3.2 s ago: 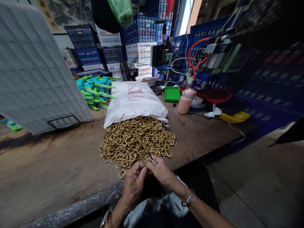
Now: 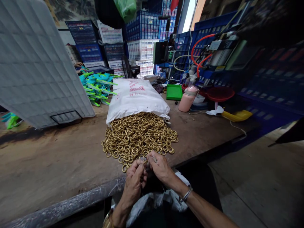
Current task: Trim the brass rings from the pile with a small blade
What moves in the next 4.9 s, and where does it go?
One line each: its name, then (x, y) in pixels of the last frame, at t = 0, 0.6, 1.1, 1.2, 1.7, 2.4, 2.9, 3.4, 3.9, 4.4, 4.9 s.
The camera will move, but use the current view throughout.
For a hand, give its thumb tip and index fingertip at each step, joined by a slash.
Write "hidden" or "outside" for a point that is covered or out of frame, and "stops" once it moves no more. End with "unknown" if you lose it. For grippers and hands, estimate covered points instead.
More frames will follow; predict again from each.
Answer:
small blade with white handle: (153, 159) (146, 166) (147, 162) (148, 160) (149, 163) (146, 167) (150, 164) (146, 173) (141, 168) (120, 176) (121, 172)
small bunch of brass rings: (144, 164) (141, 169) (134, 180) (135, 178) (137, 175) (135, 180) (137, 180) (138, 183) (135, 206) hidden hidden
left hand: (143, 162)/(144, 166) (142, 168)/(142, 175) (136, 165)/(137, 170) (134, 165)/(136, 171) (136, 166)/(136, 168) (140, 167)/(138, 170) (141, 173)/(140, 173) (142, 173)/(139, 175) (137, 196)/(136, 199) (138, 190)/(137, 185) (132, 191)/(133, 190)
right hand: (149, 157)/(149, 163) (153, 170)/(148, 166) (140, 164)/(140, 173) (141, 162)/(142, 168) (142, 163)/(144, 169) (138, 167)/(137, 168) (145, 162)/(146, 171) (152, 175)/(146, 174) (149, 172)/(142, 168) (129, 175)/(123, 165) (129, 168)/(125, 168)

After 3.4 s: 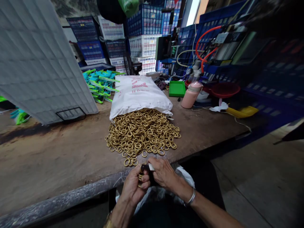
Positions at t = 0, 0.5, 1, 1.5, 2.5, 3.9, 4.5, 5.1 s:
small blade with white handle: (149, 167) (144, 162) (124, 169) (124, 166) (147, 146) (146, 152) (132, 165) (144, 151)
small bunch of brass rings: (141, 176) (139, 198) hidden hidden hidden hidden hidden hidden
small bunch of brass rings: hidden hidden hidden hidden (139, 153) (138, 159) (107, 168) (128, 160)
left hand: (145, 167)/(142, 168) (141, 188)/(139, 191) (141, 183)/(140, 178) (136, 183)/(136, 183) (139, 152)/(140, 156) (137, 158)/(138, 164) (105, 164)/(108, 163) (127, 158)/(127, 155)
right hand: (155, 169)/(149, 168) (152, 166)/(145, 162) (133, 168)/(126, 160) (133, 162)/(128, 162) (140, 146)/(139, 147) (153, 156)/(148, 155) (138, 166)/(133, 160) (138, 152)/(137, 155)

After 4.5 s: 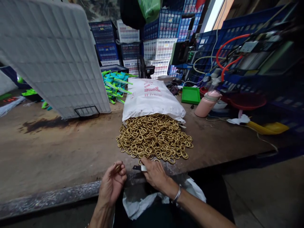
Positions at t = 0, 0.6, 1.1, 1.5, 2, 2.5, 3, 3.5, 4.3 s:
small blade with white handle: (141, 168) (154, 157) (154, 157) (154, 158) (156, 157) (150, 166) (144, 168) (151, 160) (154, 157)
small bunch of brass rings: (119, 168) (139, 164) (146, 162) (146, 162) (148, 165) (146, 165) (124, 175) (131, 174) (145, 162)
left hand: (117, 164)/(120, 163) (138, 161)/(137, 158) (146, 162)/(147, 164) (145, 161)/(146, 168) (146, 163)/(148, 169) (146, 166)/(146, 172) (125, 162)/(126, 165) (133, 162)/(134, 165) (146, 162)/(146, 165)
right hand: (146, 170)/(142, 164) (149, 156)/(147, 160) (148, 156)/(151, 163) (148, 158)/(151, 165) (151, 158)/(152, 166) (156, 170)/(150, 169) (147, 171)/(145, 166) (151, 162)/(150, 164) (147, 158)/(149, 165)

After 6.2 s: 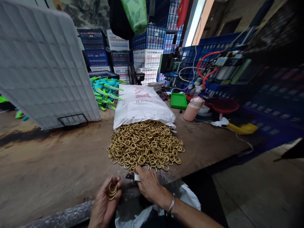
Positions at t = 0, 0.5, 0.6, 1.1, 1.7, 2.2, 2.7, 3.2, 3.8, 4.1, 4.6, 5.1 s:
small blade with white handle: (134, 177) (147, 166) (146, 167) (145, 164) (139, 169) (142, 161) (142, 166) (142, 163) (139, 163) (142, 162) (139, 163) (136, 167)
small bunch of brass rings: (112, 191) (135, 175) (135, 174) (134, 172) (134, 172) (134, 170) (134, 169) (135, 173) (127, 178) (128, 176) (128, 175) (128, 173)
left hand: (114, 178)/(114, 179) (133, 170)/(132, 170) (134, 170)/(133, 170) (133, 166)/(132, 169) (133, 167)/(133, 170) (134, 167)/(135, 174) (133, 166)/(132, 171) (132, 168)/(131, 174) (127, 167)/(127, 172) (127, 169)/(125, 175) (128, 169)/(124, 172) (127, 167)/(128, 166)
right hand: (140, 180)/(136, 174) (140, 168)/(141, 172) (139, 169)/(141, 173) (138, 164)/(140, 170) (140, 171)/(137, 173) (136, 163)/(137, 169) (139, 166)/(140, 171) (146, 167)/(142, 168) (132, 168)/(133, 165) (135, 167)/(134, 164) (132, 165)/(134, 170) (132, 169)/(135, 174)

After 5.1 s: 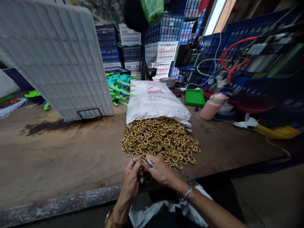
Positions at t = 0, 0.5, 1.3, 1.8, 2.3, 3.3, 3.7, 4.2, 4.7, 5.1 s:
small blade with white handle: (149, 162) (153, 156) (154, 160) (154, 157) (153, 159) (158, 162) (157, 161) (157, 162) (150, 169) (145, 167)
small bunch of brass rings: (142, 167) (144, 165) (142, 177) (145, 173) (141, 170) (143, 173) (145, 176) (144, 178) (143, 180) (138, 182)
left hand: (141, 161)/(141, 161) (144, 161)/(141, 160) (144, 167)/(143, 166) (146, 165)/(145, 164) (143, 161)/(142, 159) (146, 163)/(144, 163) (148, 165)/(148, 165) (149, 167)/(145, 168) (146, 166)/(145, 166) (142, 173)/(138, 175)
right hand: (145, 164)/(148, 169) (146, 156)/(147, 163) (145, 166)/(146, 170) (147, 158)/(148, 164) (145, 164)/(145, 163) (150, 161)/(151, 168) (148, 161)/(152, 166) (152, 161)/(153, 168) (158, 172)/(152, 171) (155, 167)/(151, 167)

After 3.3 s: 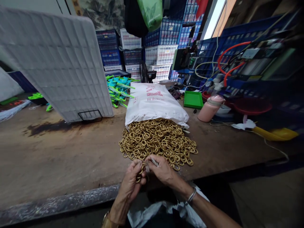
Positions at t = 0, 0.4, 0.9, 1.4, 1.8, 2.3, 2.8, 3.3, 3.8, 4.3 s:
small blade with white handle: (154, 162) (153, 161) (154, 163) (147, 170) (143, 168) (146, 179) (147, 177) (158, 175) (156, 174) (153, 178)
small bunch of brass rings: (140, 173) (141, 176) (140, 178) (140, 179) (135, 182) (141, 212) hidden hidden hidden hidden
left hand: (143, 163)/(141, 163) (145, 165)/(145, 165) (145, 167)/(142, 169) (143, 166)/(142, 166) (138, 172)/(134, 175) (144, 198)/(145, 201) (157, 199)/(157, 200) (150, 179)/(151, 183) (152, 178)/(152, 186) (153, 177)/(152, 183)
right hand: (147, 162)/(148, 168) (145, 161)/(149, 166) (149, 161)/(150, 168) (155, 173)/(149, 171) (153, 167)/(149, 167) (149, 182)/(147, 176) (153, 180)/(148, 176) (153, 174)/(154, 177) (152, 173)/(154, 180) (160, 184)/(153, 180)

